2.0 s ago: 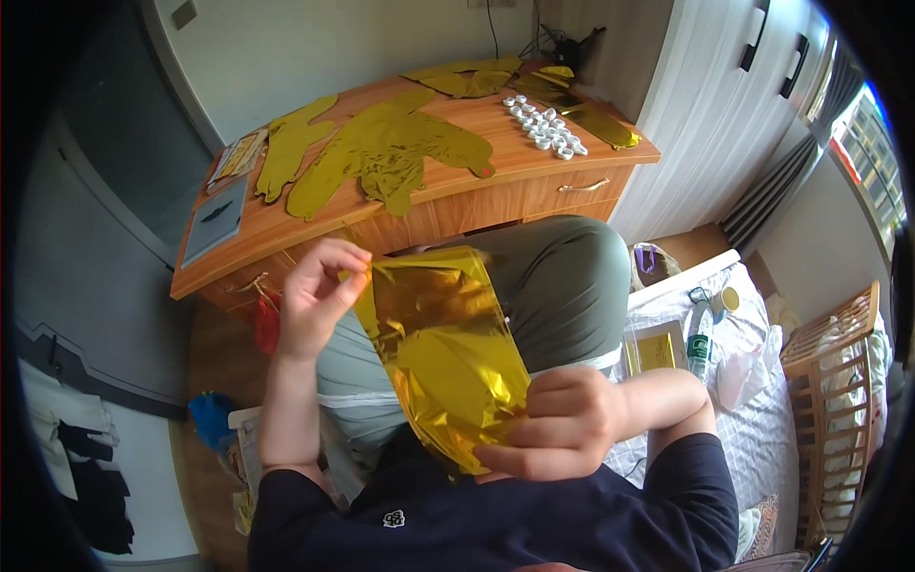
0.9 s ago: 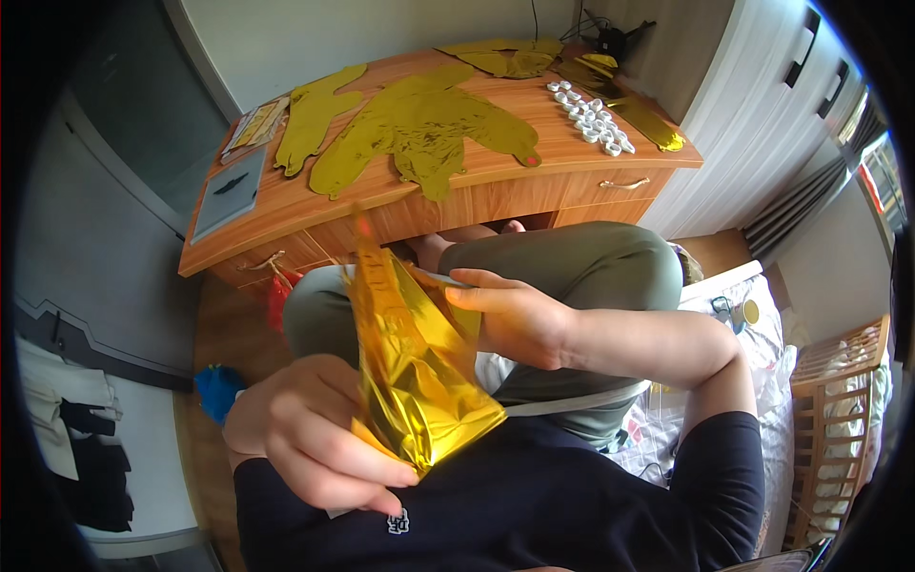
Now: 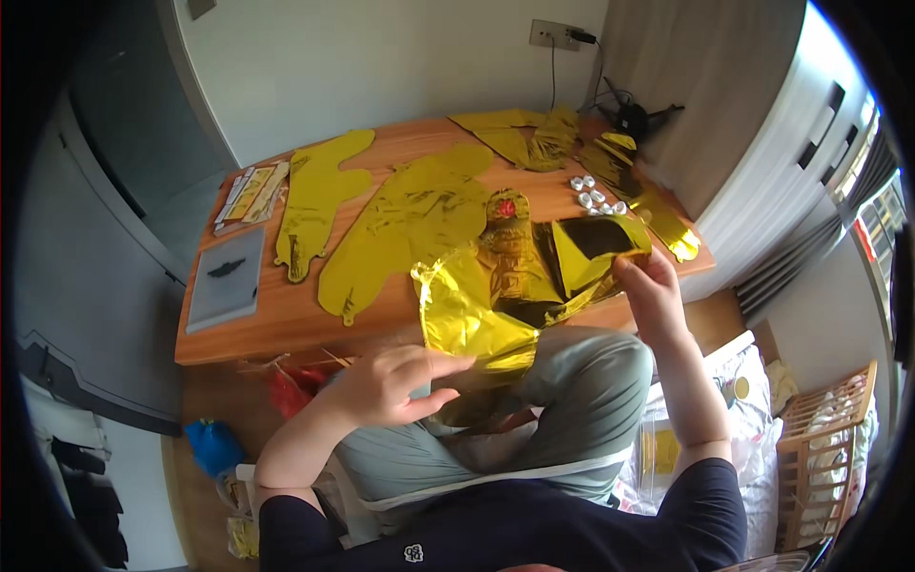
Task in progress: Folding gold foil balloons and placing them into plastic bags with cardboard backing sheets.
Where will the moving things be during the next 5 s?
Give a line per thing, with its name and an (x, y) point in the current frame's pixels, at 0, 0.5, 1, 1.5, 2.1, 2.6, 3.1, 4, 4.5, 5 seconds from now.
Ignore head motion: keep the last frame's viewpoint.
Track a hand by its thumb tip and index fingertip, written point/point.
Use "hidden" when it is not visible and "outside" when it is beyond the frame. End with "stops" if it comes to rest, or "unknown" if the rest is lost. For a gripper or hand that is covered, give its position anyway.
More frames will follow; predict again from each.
gold foil letter balloon: (508, 293) (457, 200) (450, 227) stops
left hand: (451, 395)/(465, 364) (427, 198)/(433, 173) (439, 217)/(421, 184) (426, 243)/(425, 200) (412, 226)/(402, 194) (416, 237)/(400, 198) (413, 251)/(398, 207) (425, 260)/(417, 209) unknown
right hand: (619, 255)/(611, 238) (504, 149)/(523, 122) (516, 231)/(512, 224) stops

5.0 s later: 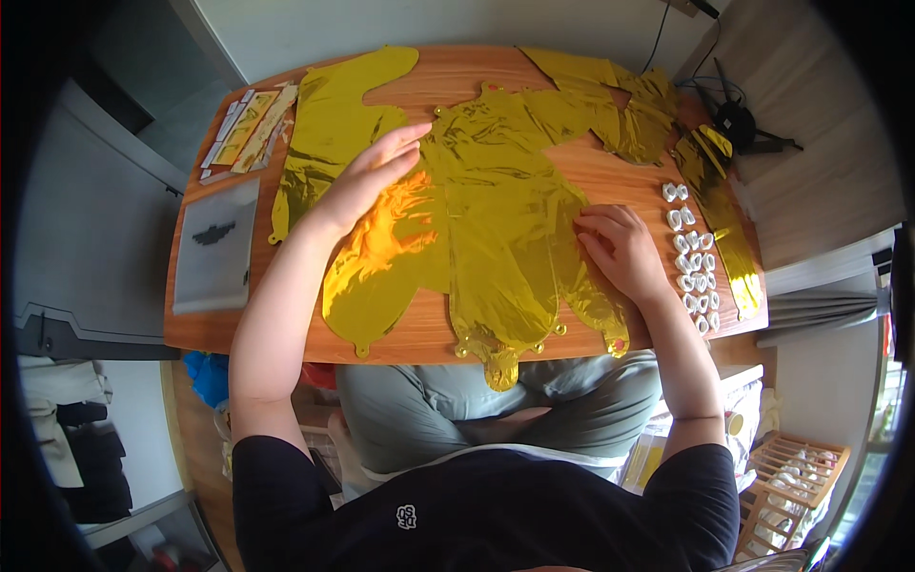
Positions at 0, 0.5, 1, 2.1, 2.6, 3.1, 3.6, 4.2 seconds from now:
right hand: (589, 237)/(586, 224) (588, 237)/(585, 220) (587, 237)/(583, 222) (581, 246)/(578, 226) (581, 242)/(578, 222) (583, 247)/(580, 228) (595, 211)/(586, 201) (561, 103)/(579, 101)

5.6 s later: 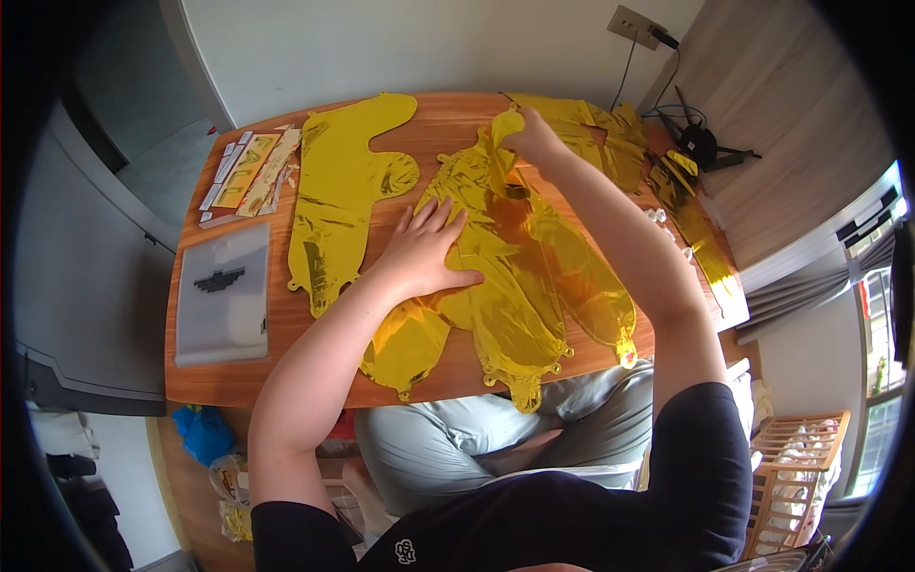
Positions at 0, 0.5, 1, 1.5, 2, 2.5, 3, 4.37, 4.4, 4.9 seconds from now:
right hand: (506, 140)/(520, 111) (525, 145)/(521, 130) (510, 152)/(502, 140) (497, 161)/(499, 144) (488, 166)/(500, 136) (507, 144)/(521, 114) (637, 317)/(648, 298) (529, 349)/(531, 294) (527, 350)/(526, 296) (561, 250)/(558, 217)

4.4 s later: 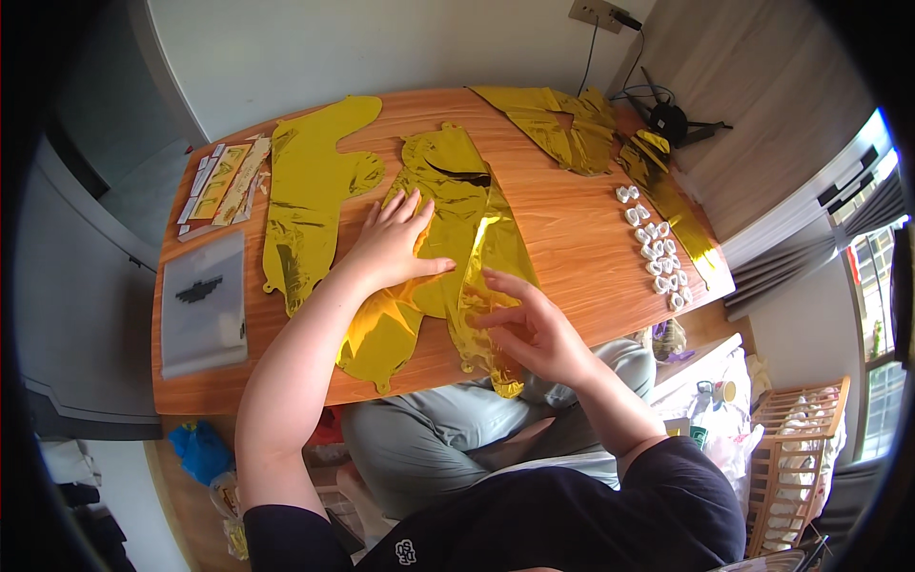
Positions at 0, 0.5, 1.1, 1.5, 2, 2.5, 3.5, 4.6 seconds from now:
large two-legged gold foil balloon: (446, 283) (440, 283) (440, 281) (440, 285) (444, 277) (444, 277) (444, 277) (421, 264)
right hand: (499, 335)/(493, 280) (526, 233)/(521, 200) (499, 230)/(495, 187) (494, 240)/(489, 190) (478, 247)/(478, 189) (470, 238)/(481, 186) (459, 249)/(473, 187) unknown

